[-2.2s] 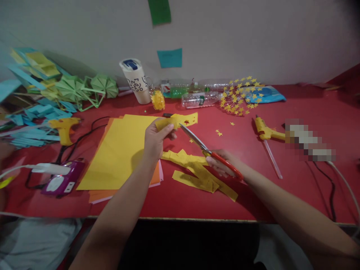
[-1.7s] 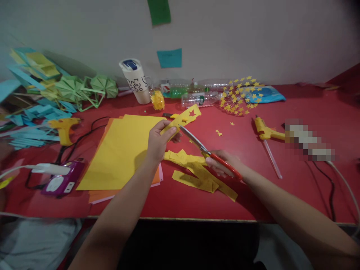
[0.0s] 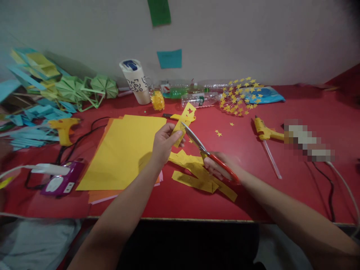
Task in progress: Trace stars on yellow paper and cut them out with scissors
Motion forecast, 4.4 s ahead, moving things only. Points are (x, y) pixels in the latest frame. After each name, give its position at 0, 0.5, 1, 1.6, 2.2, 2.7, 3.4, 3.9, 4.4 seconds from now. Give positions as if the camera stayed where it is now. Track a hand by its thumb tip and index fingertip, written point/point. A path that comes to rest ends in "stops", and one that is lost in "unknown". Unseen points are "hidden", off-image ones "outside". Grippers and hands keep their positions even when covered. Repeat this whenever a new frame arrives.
left hand: (183, 131)/(178, 133) (185, 133)/(178, 134) (184, 133)/(178, 134) (183, 132)/(178, 134) (179, 130)/(172, 126) (184, 130)/(184, 133) (177, 127)/(174, 128) (178, 128)/(174, 131) (184, 132)/(187, 138)

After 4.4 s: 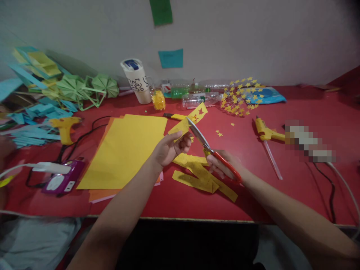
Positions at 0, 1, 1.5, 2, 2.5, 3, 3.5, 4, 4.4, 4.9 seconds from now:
yellow paper strip with star cutouts: (187, 123) (181, 125) (177, 125) (177, 125) (177, 125) (177, 126) (182, 127) stops
left hand: (184, 132)/(188, 138) (177, 124)/(175, 131) (175, 123)/(171, 128) (174, 124)/(169, 129) (174, 124)/(170, 129) (173, 125)/(171, 129) (178, 129)/(178, 135) (182, 130)/(181, 136) stops
right hand: (200, 156)/(211, 165) (198, 162)/(212, 168) (197, 165)/(212, 168) (196, 165)/(210, 168) (196, 164)/(209, 168) (196, 166)/(210, 169) (198, 166)/(212, 168) (198, 164)/(209, 168) stops

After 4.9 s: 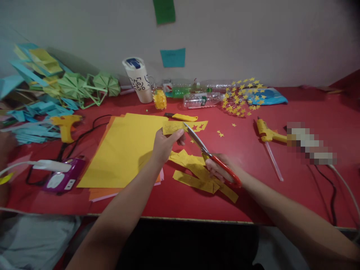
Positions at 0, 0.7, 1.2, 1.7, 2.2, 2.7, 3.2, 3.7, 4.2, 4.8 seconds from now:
left hand: (183, 130)/(182, 136) (178, 126)/(176, 128) (178, 126)/(176, 129) (178, 127)/(177, 130) (178, 127)/(177, 130) (179, 127)/(177, 129) (179, 128)/(178, 130) (179, 127)/(175, 131) (181, 126)/(173, 130) (182, 127)/(179, 133)

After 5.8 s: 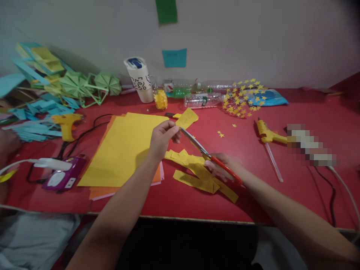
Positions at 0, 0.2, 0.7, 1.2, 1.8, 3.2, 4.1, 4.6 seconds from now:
left hand: (180, 128)/(176, 132) (179, 128)/(176, 131) (179, 129)/(175, 133) (184, 132)/(182, 136) (187, 133)/(182, 138) (183, 131)/(178, 136) stops

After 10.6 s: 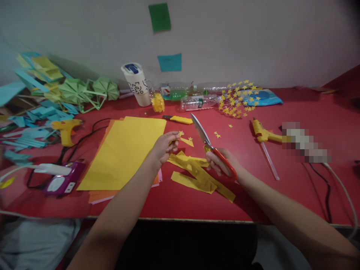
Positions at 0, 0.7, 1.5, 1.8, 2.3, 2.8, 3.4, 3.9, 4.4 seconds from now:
red-handled scissors: (211, 148) (212, 147) (216, 144) (208, 153) (207, 154) stops
yellow paper strip with star cutouts: (186, 142) (192, 148) (187, 137) (171, 124) (180, 128) stops
left hand: (179, 136)/(180, 135) (195, 150)/(201, 139) (190, 138)/(188, 144) (172, 126)/(174, 131) (181, 133)/(180, 139) stops
right hand: (202, 151)/(210, 162) (202, 149)/(207, 159) (205, 149)/(214, 158) (196, 160)/(210, 163) stops

